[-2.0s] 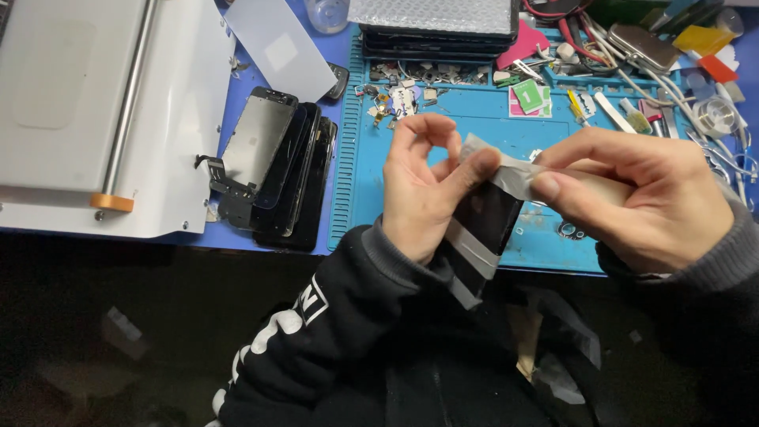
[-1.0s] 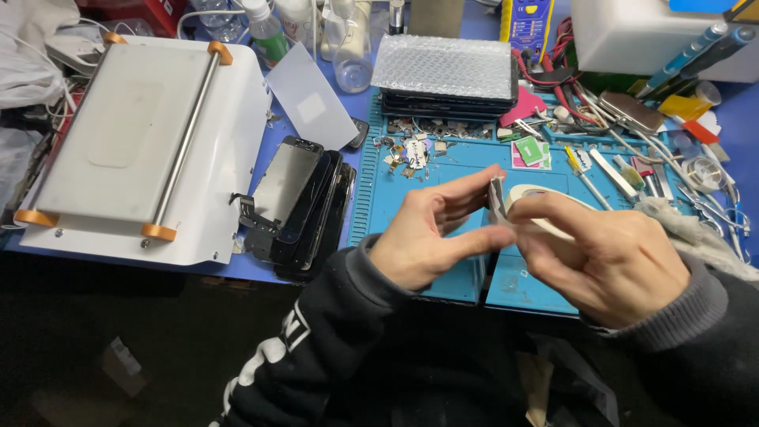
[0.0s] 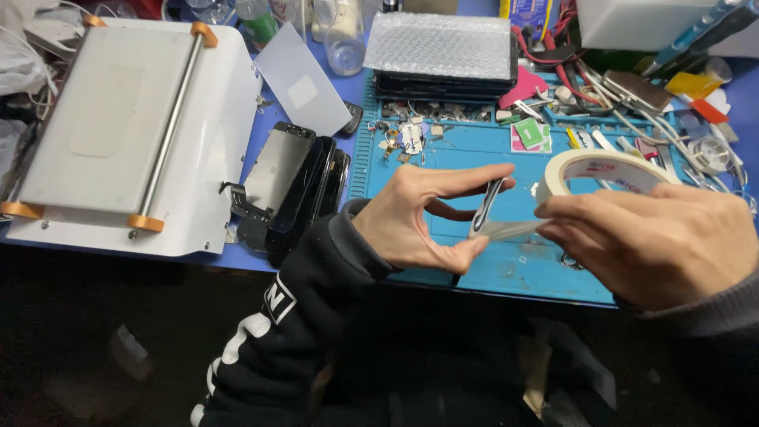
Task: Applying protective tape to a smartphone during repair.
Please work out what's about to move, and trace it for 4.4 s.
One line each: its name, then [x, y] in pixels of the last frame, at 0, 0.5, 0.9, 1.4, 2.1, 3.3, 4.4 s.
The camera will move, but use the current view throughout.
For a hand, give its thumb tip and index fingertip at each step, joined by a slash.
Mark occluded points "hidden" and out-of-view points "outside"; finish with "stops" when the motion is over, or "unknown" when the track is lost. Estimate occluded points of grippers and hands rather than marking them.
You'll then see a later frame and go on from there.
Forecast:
black iPhone wrapped in tape: [484, 213] [486, 206] [480, 209] [473, 213] [471, 224] [466, 223] [458, 220]
roll of masking tape: [608, 190] [591, 175] [584, 171] [568, 187] [568, 180] [544, 194] [538, 216]
left hand: [474, 246]/[510, 163] [480, 232]/[499, 163] [487, 217]/[509, 169] [500, 205]/[509, 184] [467, 205]/[499, 183] [507, 217]/[494, 204] [499, 200]/[486, 198]
right hand: [550, 239]/[552, 206] [540, 213]/[538, 189] [525, 209]/[533, 186] [520, 209]/[529, 193] [531, 207]/[532, 193] [519, 223]/[523, 206] [501, 215]/[545, 192]

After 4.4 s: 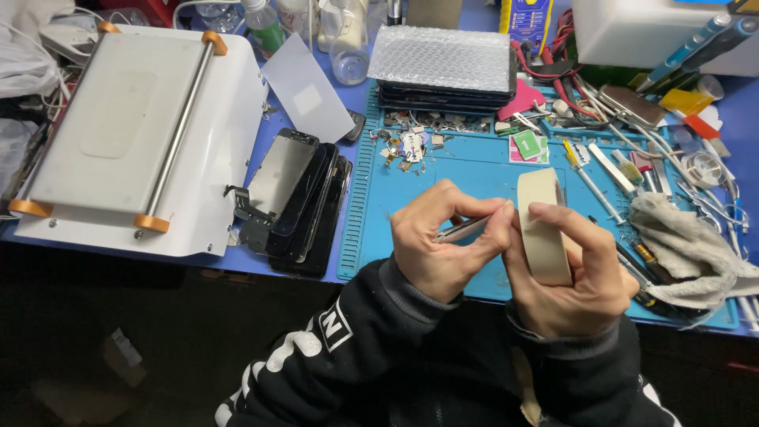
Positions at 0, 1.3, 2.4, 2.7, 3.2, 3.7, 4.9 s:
black iPhone wrapped in tape: [466, 230] [482, 241] [470, 229] [439, 223] [431, 223] [435, 220] [459, 177]
roll of masking tape: [544, 228] [540, 231] [561, 203] [555, 256] [495, 268] stops
left hand: [507, 211]/[494, 209] [523, 231]/[493, 225] [455, 194]/[465, 188] [407, 166]/[416, 151] [388, 167]/[399, 154] [396, 171]/[397, 161] [447, 243]/[439, 207]
right hand: [507, 226]/[551, 204] [529, 238]/[533, 189] [541, 201]/[564, 155] [538, 267]/[566, 205] [468, 299]/[478, 284] [490, 269]/[483, 241] [506, 249]/[514, 215]

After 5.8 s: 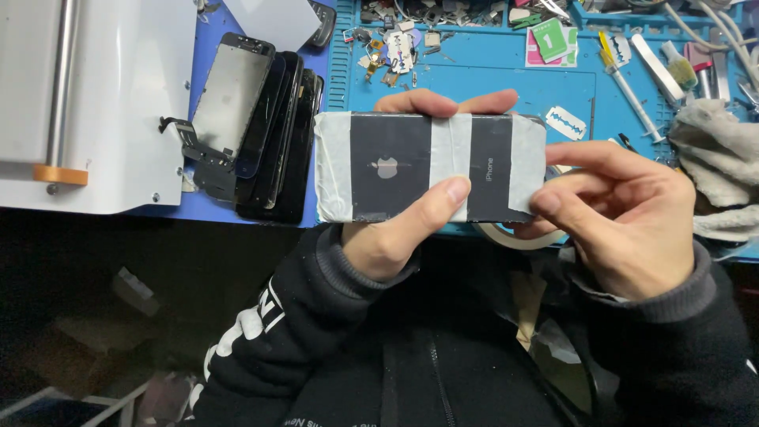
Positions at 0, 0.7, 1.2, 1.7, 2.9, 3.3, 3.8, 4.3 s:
black iPhone wrapped in tape: [431, 167] [415, 167] [412, 168] [420, 172] [410, 148] [429, 172] [425, 148] [429, 165]
strip of masking tape: [527, 164] [496, 129] [494, 119] [496, 115] [489, 114] [504, 117] [509, 117] [516, 118]
left hand: [457, 187]/[447, 119] [483, 175]/[450, 111] [484, 173]/[442, 108] [489, 172]/[447, 111] [474, 159]/[432, 93] [499, 174]/[453, 114] [490, 166]/[459, 93] [500, 176]/[463, 93]
right hand: [545, 195]/[542, 154] [519, 173]/[514, 145] [516, 170]/[511, 136] [512, 162]/[512, 135] [576, 123]/[563, 100] [520, 151]/[527, 139] [538, 147]/[540, 131] [540, 164]/[533, 159]

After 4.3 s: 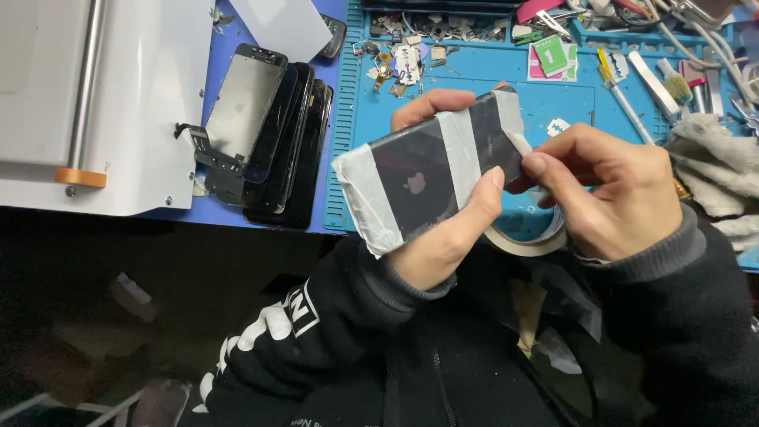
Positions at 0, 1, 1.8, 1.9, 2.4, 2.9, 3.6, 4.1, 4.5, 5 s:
black iPhone wrapped in tape: [429, 167] [418, 134] [426, 147] [422, 147] [429, 144] [435, 147] [453, 156] [455, 164] [465, 173] [462, 181]
strip of masking tape: [512, 123] [511, 137] [500, 106] [497, 107] [506, 104] [519, 115] [541, 145] [545, 142] [563, 137] [566, 134]
left hand: [498, 177]/[462, 98] [457, 166]/[463, 85] [461, 150]/[443, 92] [458, 148]/[439, 91] [469, 147]/[445, 90] [473, 155]/[457, 91] [499, 187]/[492, 110] [502, 193]/[495, 113] [514, 210]/[505, 128] [513, 223]/[510, 131]
right hand: [536, 167]/[529, 163] [561, 179]/[531, 179] [532, 150]/[539, 121] [538, 149]/[539, 123] [543, 155]/[556, 137] [590, 139]/[576, 109] [576, 154]/[580, 144] [584, 124]/[585, 119] [605, 110]/[603, 108] [608, 100]/[605, 100]

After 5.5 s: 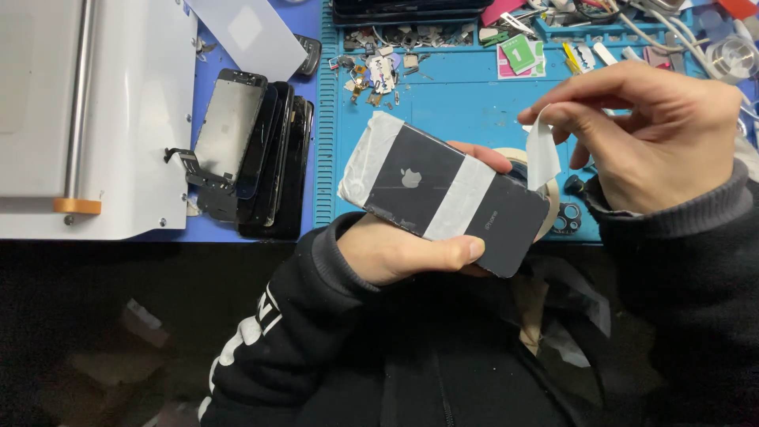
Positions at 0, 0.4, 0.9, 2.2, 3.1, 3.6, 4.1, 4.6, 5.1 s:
black iPhone wrapped in tape: [445, 195] [431, 189] [426, 191] [429, 237] [436, 271] [471, 320] [469, 312] [476, 316] [353, 190]
strip of masking tape: [541, 154] [557, 170] [548, 168] [716, 218] hidden hidden hidden hidden hidden
left hand: [478, 248]/[495, 171] [471, 236]/[481, 164] [472, 237]/[476, 163] [481, 239]/[481, 199] [463, 238]/[480, 223] [484, 283]/[517, 317] [490, 314]/[509, 279] [501, 296]/[522, 339] [415, 186]/[377, 144]
right hand: [557, 101]/[550, 99] [595, 140]/[558, 136] [537, 185]/[538, 138] [667, 194]/[671, 188] [649, 359]/[649, 343] [633, 357]/[629, 343] [611, 332]/[606, 323] [612, 333]/[606, 328] [630, 339]/[623, 338]

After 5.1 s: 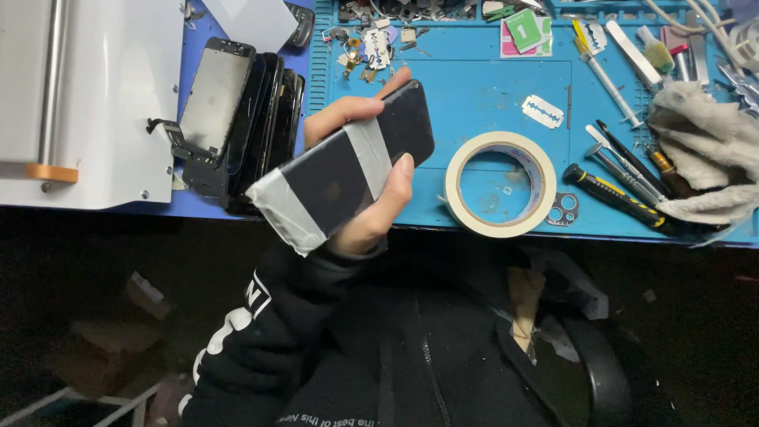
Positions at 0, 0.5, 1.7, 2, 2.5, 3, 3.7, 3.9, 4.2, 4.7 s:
black iPhone wrapped in tape: [344, 167] [348, 154] [381, 120] [414, 129] [414, 129] [414, 129] [448, 129] stops
roll of masking tape: [500, 185] [500, 185] [538, 190] [509, 168] [509, 174] [560, 180] [535, 218] [534, 214] stops
left hand: [412, 166]/[371, 118] [410, 160]/[376, 103] [411, 137]/[374, 59] [469, 189]/[469, 133] [466, 164]/[463, 160] [468, 183]/[476, 151] [461, 158]/[434, 97] [469, 166]/[430, 84] [488, 198]/[432, 95] [480, 194]/[418, 95]
right hand: [629, 332]/[623, 330] [630, 319]/[626, 321] [550, 212]/[595, 170] [514, 205]/[573, 174] [477, 198]/[516, 162] [527, 184]/[528, 156] [506, 211]/[506, 208] [497, 200]/[510, 202] stops

